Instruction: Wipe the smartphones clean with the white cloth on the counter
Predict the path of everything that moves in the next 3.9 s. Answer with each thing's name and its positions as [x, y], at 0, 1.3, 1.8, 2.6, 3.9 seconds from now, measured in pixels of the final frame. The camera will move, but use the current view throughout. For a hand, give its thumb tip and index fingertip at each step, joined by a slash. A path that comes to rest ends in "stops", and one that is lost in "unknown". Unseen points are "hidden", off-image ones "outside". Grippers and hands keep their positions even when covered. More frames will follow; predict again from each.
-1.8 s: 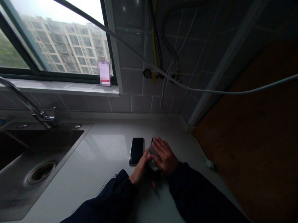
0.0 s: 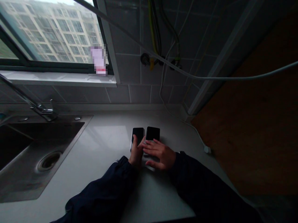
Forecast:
white cloth: [150, 157] [151, 141] [154, 136] stops
left hand: [135, 135]/[149, 135] [139, 134]/[154, 134] [143, 135]/[156, 134] stops
right hand: [146, 165]/[142, 151] [153, 146]/[149, 138] [155, 142]/[152, 133] [153, 144]/[150, 134] [153, 144]/[149, 135]

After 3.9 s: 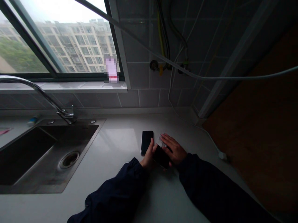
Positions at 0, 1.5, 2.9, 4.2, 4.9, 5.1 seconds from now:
white cloth: [163, 141] [163, 142] [165, 140] [161, 152] [163, 141] [161, 144]
right hand: [163, 148]/[159, 138] [163, 148]/[159, 138] [164, 146]/[161, 135] [158, 167]/[152, 154] [163, 149]/[160, 137] [161, 158]/[156, 144]

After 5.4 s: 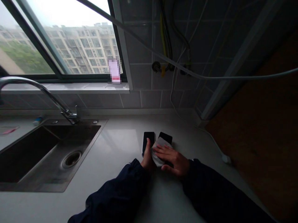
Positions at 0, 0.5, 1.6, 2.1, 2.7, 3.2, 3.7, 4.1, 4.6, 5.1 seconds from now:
black smartphone: [163, 149] [165, 153] [167, 155] [167, 156] [167, 155] [166, 153] stops
white cloth: [161, 152] [165, 137] [172, 140] [168, 141] [167, 144] [168, 140] [168, 141] [168, 141] [165, 144] [167, 147]
left hand: [149, 138]/[168, 143] [155, 139]/[166, 138] [160, 143]/[170, 141] [162, 142]/[170, 140] [158, 140]/[170, 142] [157, 139]/[170, 142] [158, 139]/[169, 139] [158, 139]/[169, 140] [165, 149]/[166, 142] [166, 154]/[169, 145]
right hand: [161, 169]/[153, 153] [168, 146]/[164, 135] [175, 138]/[170, 135] [169, 145]/[164, 137] [164, 150]/[159, 142] [165, 150]/[159, 145] [169, 147]/[163, 145] [166, 147]/[163, 142] [174, 142]/[169, 139] [174, 137]/[173, 134]

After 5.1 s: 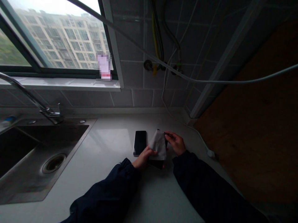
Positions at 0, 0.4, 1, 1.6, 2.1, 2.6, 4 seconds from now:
white cloth: [158, 145] [157, 145] [158, 144] [159, 144] [158, 142] [154, 144] [152, 150]
left hand: [157, 152]/[160, 143] [154, 151]/[159, 143] [153, 149]/[156, 139] [153, 149]/[157, 140] [151, 147]/[155, 138] [146, 138]/[155, 138] [143, 137]/[156, 146]
right hand: [165, 135]/[164, 133] [166, 134]/[165, 132] [170, 134]/[172, 134] [170, 133]/[172, 133] [166, 135]/[169, 130] [155, 152]/[150, 147] [154, 163]/[146, 154]

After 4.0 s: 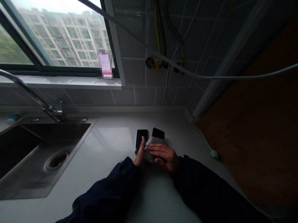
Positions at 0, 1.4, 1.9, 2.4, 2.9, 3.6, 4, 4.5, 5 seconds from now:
white cloth: [154, 149] [160, 140] [158, 146] [159, 141] [158, 149] [158, 140] [157, 146] [159, 142] [159, 142]
right hand: [156, 162]/[148, 153] [159, 145]/[159, 131] [154, 156]/[150, 143] [156, 150]/[153, 138] [156, 155]/[149, 146] [155, 150]/[153, 138] [155, 156]/[150, 143] [158, 147]/[154, 137] [158, 147]/[154, 136]

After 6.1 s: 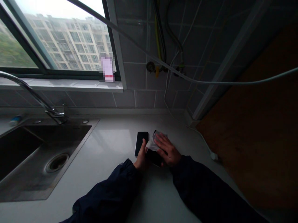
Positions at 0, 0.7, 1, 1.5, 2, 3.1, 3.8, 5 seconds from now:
white cloth: [156, 141] [157, 153] [157, 147] [158, 143] [158, 143] [159, 145] [160, 150] [159, 146]
left hand: [146, 138]/[159, 138] [142, 138]/[155, 138] [146, 138]/[157, 137] [152, 140]/[161, 139] [153, 141]/[162, 142] [153, 141]/[163, 142] [155, 143]/[162, 141] [148, 139]/[163, 142]
right hand: [158, 151]/[154, 139] [158, 154]/[152, 148] [157, 149]/[154, 139] [157, 149]/[156, 136] [157, 148]/[156, 136] [157, 151]/[154, 139] [156, 158]/[150, 147] [159, 148]/[155, 138]

